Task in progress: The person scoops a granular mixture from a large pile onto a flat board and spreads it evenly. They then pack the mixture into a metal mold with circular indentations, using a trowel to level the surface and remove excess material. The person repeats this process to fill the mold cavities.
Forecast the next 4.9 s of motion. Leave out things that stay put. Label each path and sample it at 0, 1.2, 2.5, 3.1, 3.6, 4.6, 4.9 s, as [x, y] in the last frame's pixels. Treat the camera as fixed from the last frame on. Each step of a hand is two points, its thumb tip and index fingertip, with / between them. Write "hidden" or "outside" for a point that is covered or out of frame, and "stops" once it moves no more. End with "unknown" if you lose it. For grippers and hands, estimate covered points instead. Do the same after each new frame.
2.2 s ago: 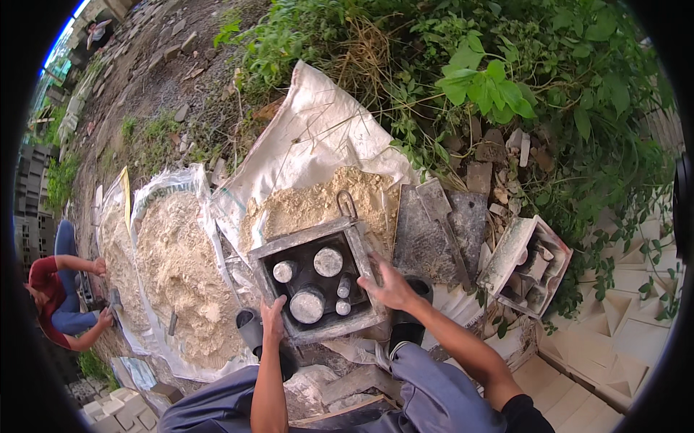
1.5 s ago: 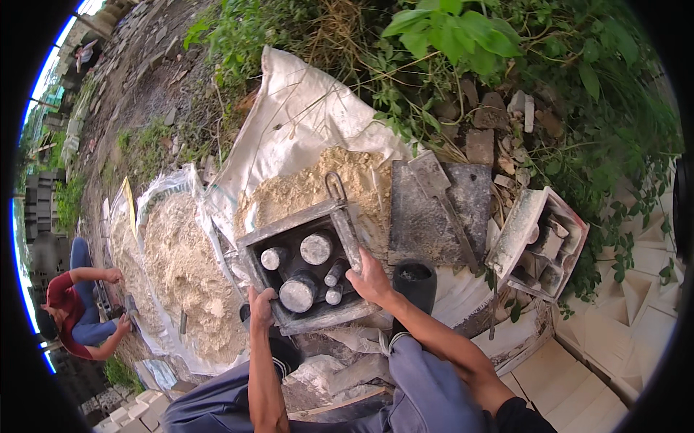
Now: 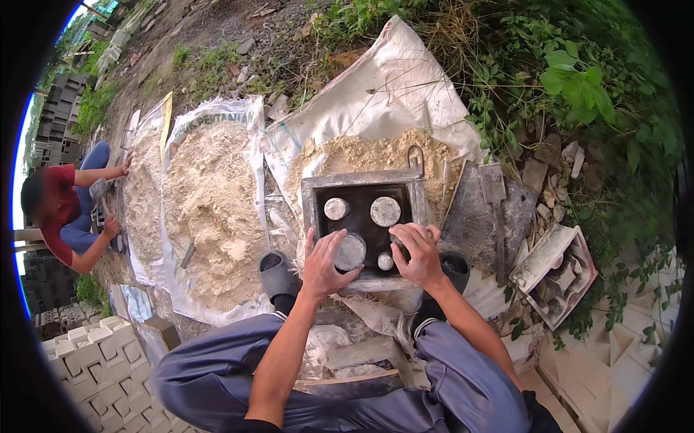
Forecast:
flat-bladed trowel with gray handle: [190, 253] [190, 253] [190, 253] [190, 253] [190, 253] [223, 234] [223, 198]
left hand: [360, 268]/[345, 231] [385, 273]/[389, 246] [370, 278]/[378, 252] [125, 241]/[120, 206] [152, 253]/[155, 236] [230, 267]/[240, 269] [202, 254]/[192, 253]
right hand: [397, 246]/[395, 233] [418, 252]/[396, 233] [420, 250]/[402, 228] [346, 231]/[332, 205] [281, 246]/[255, 223] [215, 250]/[229, 244] [231, 212]/[244, 205]

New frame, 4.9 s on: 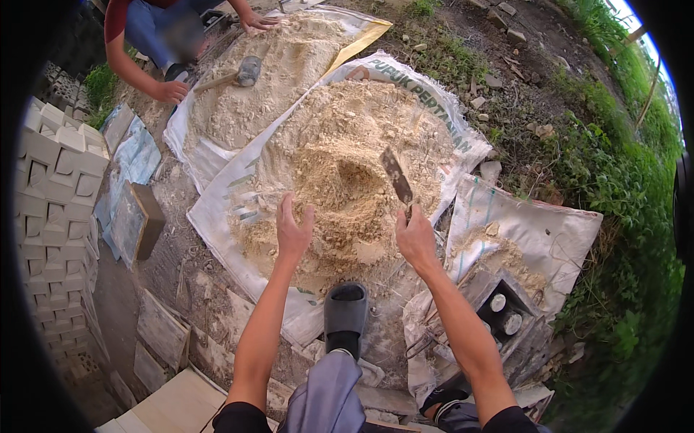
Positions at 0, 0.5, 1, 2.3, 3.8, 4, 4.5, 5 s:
flat-bladed trowel with gray handle: [402, 192] [381, 205] [339, 227] [554, 339] [533, 328] [476, 297] [432, 223] [432, 203]
left hand: [311, 208]/[291, 191] [323, 196]/[318, 185] [300, 197]/[305, 191] [554, 272]/[552, 271] [470, 277]/[467, 272] [416, 216]/[414, 201] [392, 237]/[395, 215] [369, 208]/[366, 203]
right hand: [399, 212]/[410, 215] [366, 222]/[372, 230] [337, 229]/[342, 238] [539, 339]/[522, 336] [504, 329]/[503, 326] [455, 303]/[462, 294] [419, 235]/[425, 237] [400, 229]/[404, 216]

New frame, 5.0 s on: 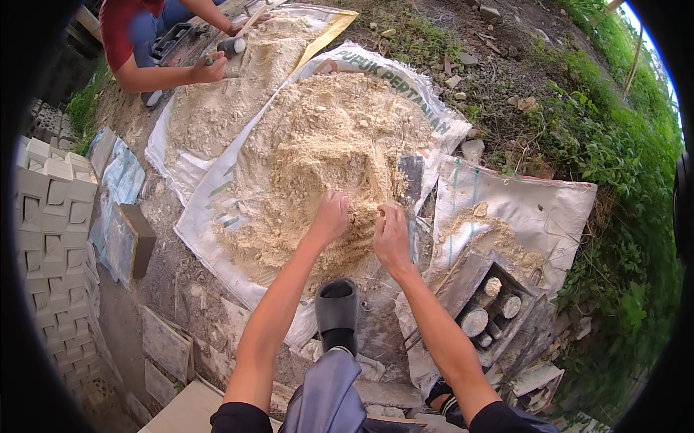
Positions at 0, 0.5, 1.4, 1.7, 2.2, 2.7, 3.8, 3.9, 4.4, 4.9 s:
flat-bladed trowel with gray handle: [411, 197] [411, 197] [411, 197] [411, 197] [411, 197] [400, 196] [349, 229] [354, 231] [381, 239] [383, 240]
left hand: [347, 202]/[344, 197] [343, 214]/[348, 229] [327, 216]/[337, 195] [293, 214]/[290, 191] [333, 194]/[330, 179] [334, 206]/[325, 195] [303, 243]/[287, 222] [308, 233]/[298, 214] [328, 210]/[327, 192] [315, 203]/[313, 195]
right hand: [379, 220]/[382, 206] [351, 227]/[350, 220] [406, 196]/[406, 192] [374, 176]/[382, 173] [393, 218]/[405, 203] [388, 228]/[394, 227] [362, 252]/[376, 250] [369, 253]/[384, 250] [391, 270]/[404, 275] [389, 272]/[402, 275]

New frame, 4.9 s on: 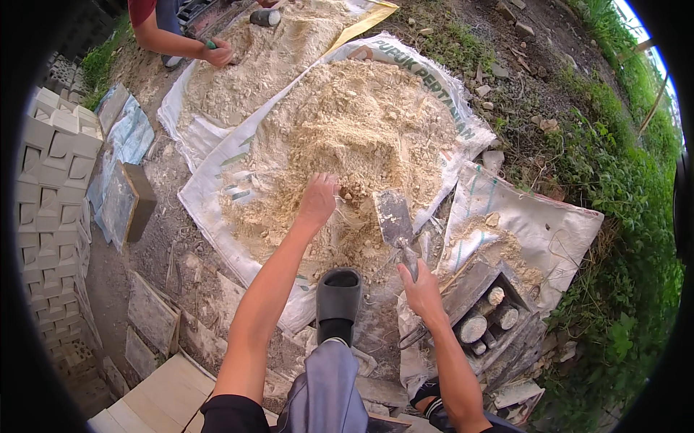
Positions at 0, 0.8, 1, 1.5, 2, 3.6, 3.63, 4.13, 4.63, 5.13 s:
flat-bladed trowel with gray handle: [400, 234] [379, 142] [370, 175] [429, 156] [434, 164] stops
dark square flat board: hidden hidden hidden hidden hidden [501, 344] [501, 344] [501, 344] [509, 345] [579, 350]
long-handled gray tamping paddle: hidden hidden hidden hidden hidden hidden hidden [523, 339] [518, 344] [544, 358]
left hand: [336, 186]/[334, 178] [333, 147]/[321, 131] [320, 174]/[308, 156] [309, 193]/[306, 182] [336, 178]/[336, 163] [506, 239]/[490, 232] [522, 256]/[507, 247] [497, 329]/[493, 317] [519, 334]/[508, 324] [586, 340]/[578, 328]
right hand: [401, 266]/[413, 271] [387, 167]/[397, 169] [377, 195]/[388, 191] [430, 186]/[442, 177] [363, 210]/[374, 186] [562, 322]/[561, 319] [569, 332]/[566, 330] [503, 357]/[508, 354] [501, 356]/[507, 355] [538, 362]/[535, 363]

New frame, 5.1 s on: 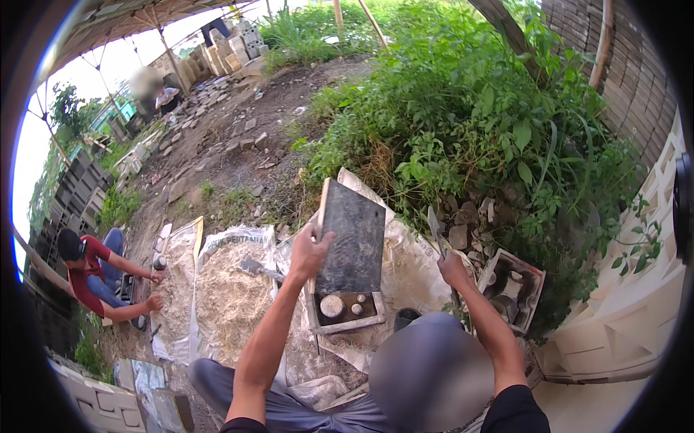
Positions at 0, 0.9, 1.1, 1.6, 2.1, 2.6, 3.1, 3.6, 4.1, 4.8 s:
dark square flat board: [350, 238] [180, 305] [187, 313] [177, 353] [231, 385] [232, 383] [224, 384] [225, 384] [242, 364] [236, 362]
long-handled gray tamping paddle: [442, 249] [281, 281] [289, 294] [289, 309] [281, 306] stops
left hand: [331, 234]/[316, 241] [172, 299]/[171, 307] [175, 308]/[173, 317] [161, 358]/[162, 361] [213, 405]/[218, 405] [217, 405]/[220, 405] [215, 411]/[219, 410] [216, 410]/[219, 408] [231, 385]/[237, 387] [251, 367]/[223, 357]
right hand: [437, 258]/[442, 260] [296, 280]/[300, 274] [298, 297]/[302, 294] [302, 318]/[299, 304] [273, 365]/[257, 365] [262, 352]/[255, 357] [235, 341]/[224, 339] [241, 335]/[236, 339] [245, 308]/[241, 298] [253, 336]/[244, 324]

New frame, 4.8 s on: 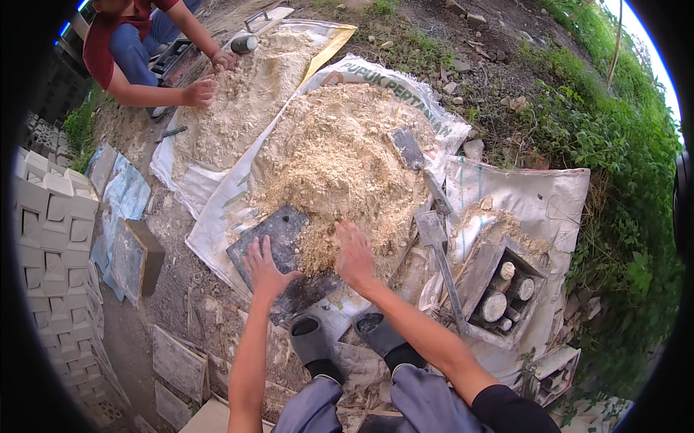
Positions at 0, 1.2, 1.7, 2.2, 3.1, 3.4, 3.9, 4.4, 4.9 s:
flat-bladed trowel with gray handle: [418, 163] [418, 163] [403, 164] [357, 239] [329, 241] [338, 262] [337, 265] [318, 244] [318, 244]
left hand: [300, 278]/[265, 240] [330, 262]/[327, 242] [305, 269]/[286, 248] [341, 254]/[335, 230] [263, 284]/[245, 279] [265, 284]/[248, 281] [262, 288]/[252, 278] [301, 284]/[296, 280] [308, 281]/[299, 272]
right hand: [343, 250]/[343, 223] [431, 203]/[447, 187] [410, 190]/[413, 192] [375, 267]/[375, 272] [352, 270]/[367, 265] [360, 281]/[376, 275] [359, 286]/[374, 279] [320, 287]/[318, 276] [329, 271]/[329, 262]

